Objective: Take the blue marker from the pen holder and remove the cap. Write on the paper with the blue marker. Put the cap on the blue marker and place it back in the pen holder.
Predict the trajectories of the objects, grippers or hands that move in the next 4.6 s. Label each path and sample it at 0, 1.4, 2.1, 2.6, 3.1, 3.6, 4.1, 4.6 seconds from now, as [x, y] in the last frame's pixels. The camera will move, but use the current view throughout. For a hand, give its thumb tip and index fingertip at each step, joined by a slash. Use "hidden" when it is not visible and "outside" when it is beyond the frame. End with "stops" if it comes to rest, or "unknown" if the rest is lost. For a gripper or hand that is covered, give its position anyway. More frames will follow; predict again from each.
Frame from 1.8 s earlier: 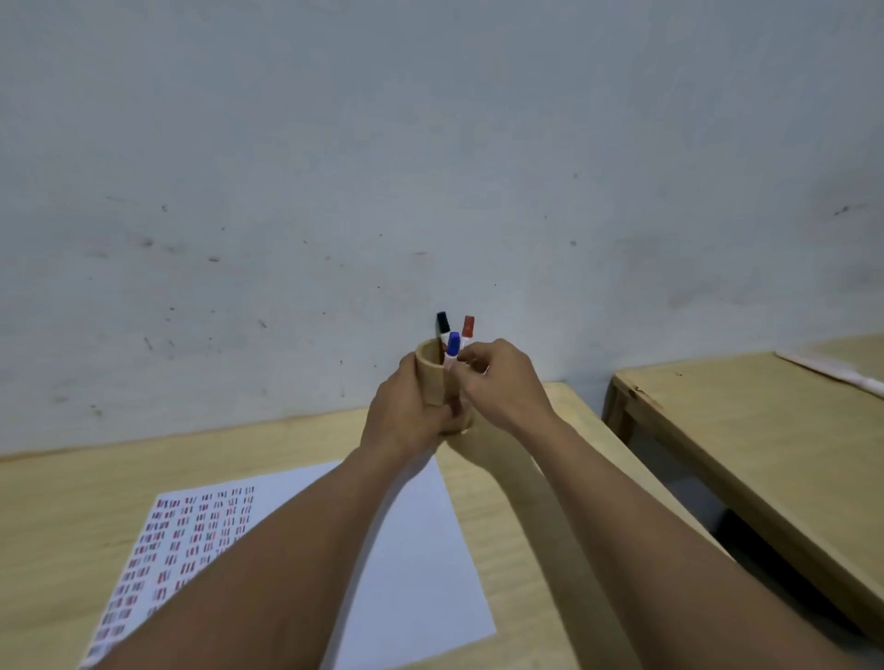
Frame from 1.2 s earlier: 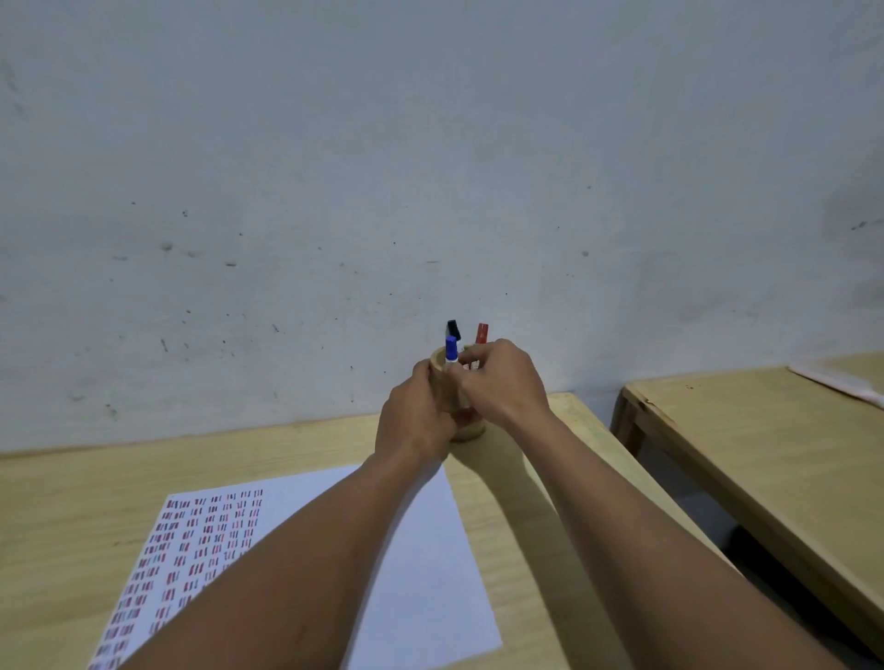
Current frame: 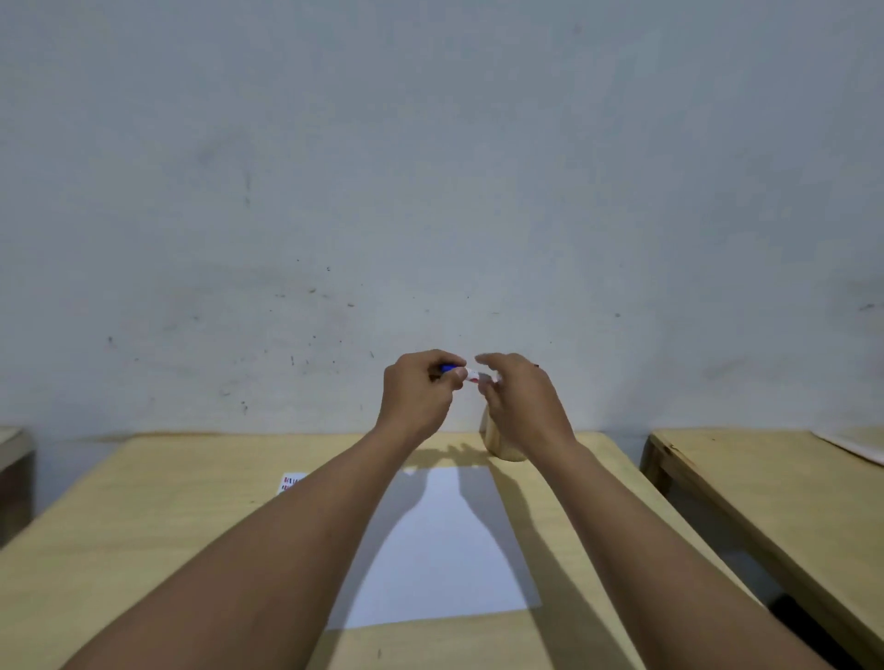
blue marker: [478, 378] [380, 439] [383, 520] [380, 524] [397, 502] [392, 483] [403, 465] [409, 465]
blue marker cap: [447, 369] [258, 489] [255, 501] [255, 501] [255, 501] [256, 481] [335, 466] [352, 464]
left hand: [459, 371]/[467, 369] [246, 499]/[267, 490] [236, 546]/[247, 511] [238, 546]/[246, 510] [229, 515]/[227, 493] [256, 485]/[269, 478] [321, 461]/[329, 460] [341, 454]/[351, 457]
right hand: [485, 377]/[477, 361] [345, 450]/[339, 466] [352, 544]/[368, 567] [347, 548]/[369, 564] [360, 517]/[369, 536] [368, 487]/[359, 497] [379, 459]/[377, 467] [379, 456]/[377, 470]

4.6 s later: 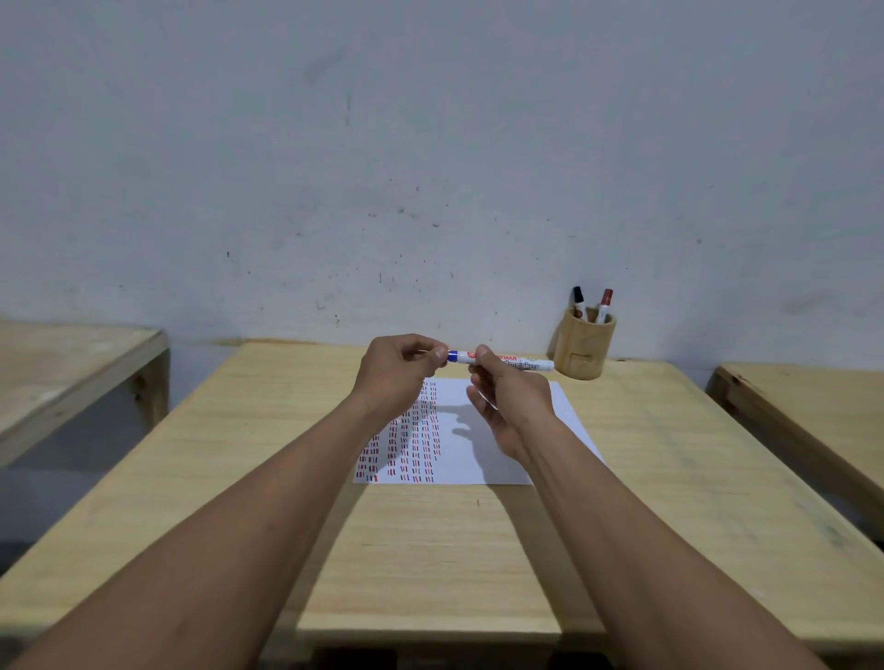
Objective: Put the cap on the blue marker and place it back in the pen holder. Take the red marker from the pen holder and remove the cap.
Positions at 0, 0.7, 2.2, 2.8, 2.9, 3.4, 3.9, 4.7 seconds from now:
blue marker: [500, 361] [542, 332] [582, 313] stops
blue marker cap: [450, 356] [525, 315] [577, 293] stops
red marker: [602, 314] [602, 314] [605, 311] [627, 281] [628, 273] [542, 321] [529, 322] [499, 348]
red marker cap: [606, 296] [606, 296] [607, 296] [640, 247] [642, 234] [521, 308] [482, 316] [406, 363]
left hand: [441, 348]/[448, 351] [492, 291]/[505, 296] [597, 352]/[586, 325] [600, 340]/[573, 309] [592, 333]/[556, 302] [507, 298]/[512, 289] [479, 315]/[485, 314] [405, 356]/[395, 350]
right hand: [473, 352]/[471, 364] [540, 339]/[535, 330] [601, 315]/[603, 309] [632, 257]/[639, 254] [633, 246]/[640, 241] [544, 327]/[535, 320] [512, 322]/[516, 350] [465, 344]/[461, 353]

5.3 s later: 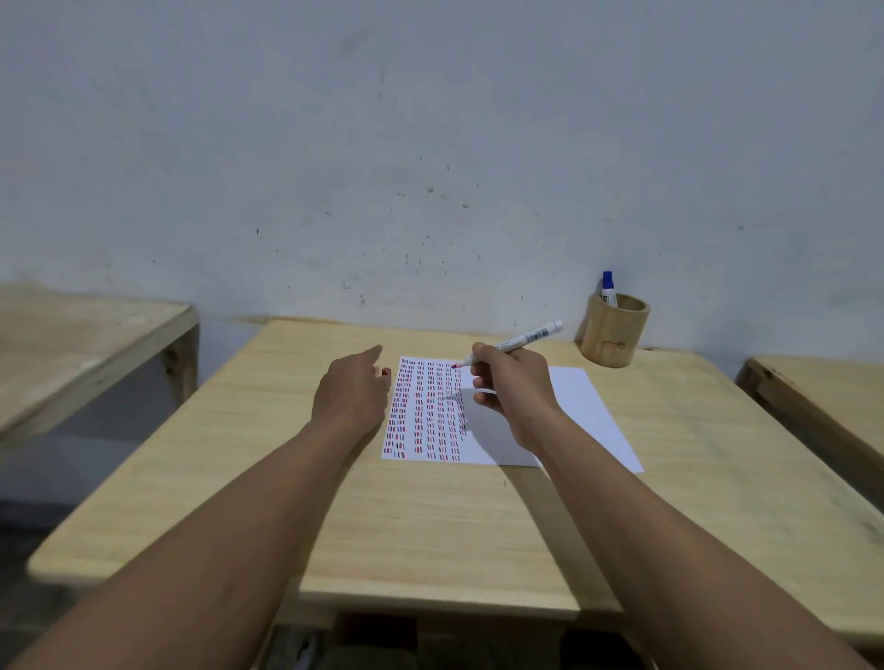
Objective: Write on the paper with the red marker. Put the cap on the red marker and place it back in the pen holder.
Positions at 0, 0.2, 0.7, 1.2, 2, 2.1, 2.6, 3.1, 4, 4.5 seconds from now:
red marker: [508, 345] [513, 364] [509, 393] [506, 396] [514, 360] [511, 359] [520, 326] [545, 323] [594, 288] [646, 255]
red marker cap: [384, 372] [386, 377] [386, 377] [386, 377] [386, 372] [385, 367] [460, 327] [490, 320] [584, 256] [667, 214]
left hand: [383, 370]/[375, 342] [370, 385]/[365, 366] [373, 407]/[373, 382] [374, 408]/[373, 383] [387, 373]/[394, 372] [384, 371]/[392, 369] [453, 319]/[459, 321] [484, 312]/[487, 317] [537, 264]/[544, 281] [613, 316]/[589, 297]
right hand: [478, 349]/[471, 361] [484, 372]/[479, 386] [481, 407]/[486, 424] [481, 412]/[485, 428] [495, 362]/[485, 369] [491, 362]/[484, 368] [511, 323]/[503, 329] [529, 315]/[524, 325] [591, 289]/[586, 297] [655, 239]/[655, 232]

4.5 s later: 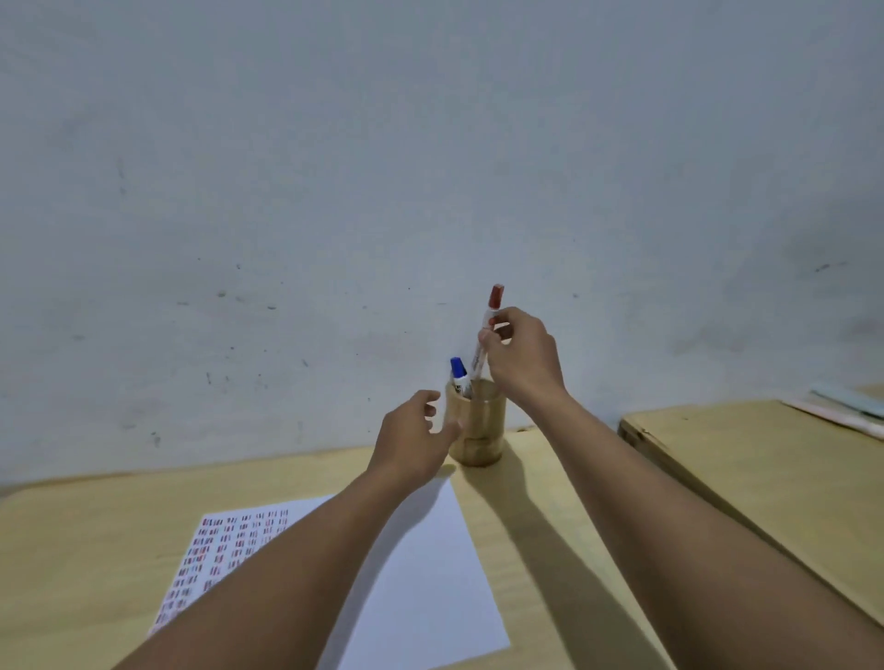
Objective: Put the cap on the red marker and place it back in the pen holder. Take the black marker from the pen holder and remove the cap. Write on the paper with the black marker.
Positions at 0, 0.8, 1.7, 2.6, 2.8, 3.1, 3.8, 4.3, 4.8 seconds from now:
red marker: [483, 341] [461, 386] stops
red marker cap: [496, 296] [459, 369] stops
black marker: hidden hidden [477, 344] [411, 395] [392, 421] [358, 433] [307, 508] [328, 558] [318, 564]
black marker cap: hidden hidden [466, 302] [347, 390] [325, 414] [265, 436] [148, 566] [155, 574] [155, 574]
left hand: [461, 417]/[437, 392] [485, 431]/[465, 399] [451, 423]/[422, 373] [338, 381]/[349, 385] [320, 402]/[329, 409] [263, 421]/[273, 437] [152, 569]/[157, 545] [112, 629]/[144, 597] [123, 634]/[148, 575]
right hand: [487, 324]/[488, 315] [483, 392]/[475, 390] [472, 337]/[478, 335] [377, 384]/[366, 418] [352, 411]/[347, 423] [321, 427]/[311, 439] [263, 527]/[259, 549] [290, 588]/[299, 613] [276, 605]/[307, 618]

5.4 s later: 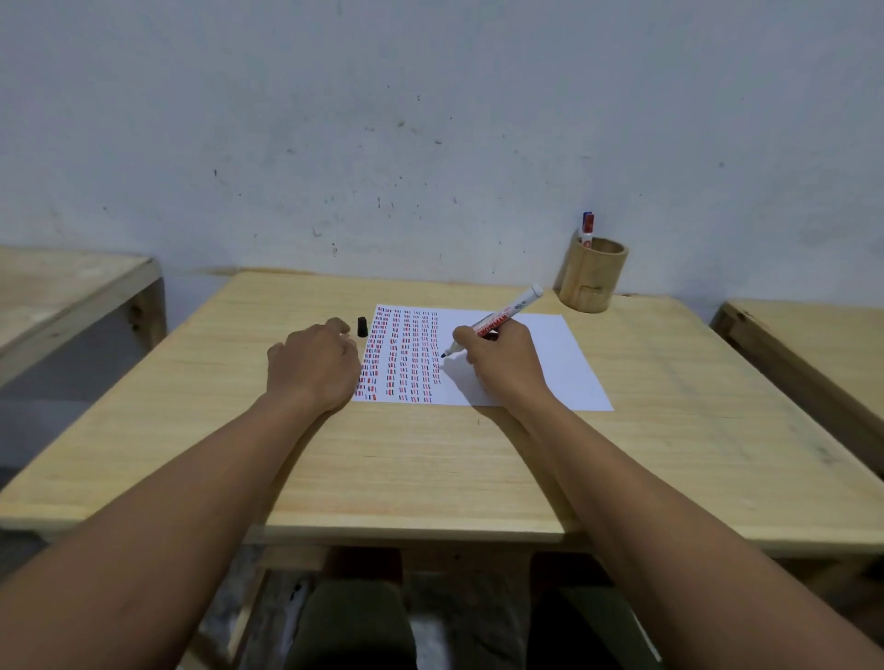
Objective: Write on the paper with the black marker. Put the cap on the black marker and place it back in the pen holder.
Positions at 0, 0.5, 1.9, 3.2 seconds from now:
black marker: [492, 322] [489, 298] [552, 236] [638, 205]
black marker cap: [362, 326] [359, 306] [502, 228] [658, 173]
left hand: [347, 337]/[346, 328] [360, 307]/[367, 304] [497, 219]/[503, 224] [613, 274]/[588, 249]
right hand: [461, 334]/[462, 353] [466, 303]/[455, 311] [534, 225]/[593, 218] [638, 199]/[635, 202]

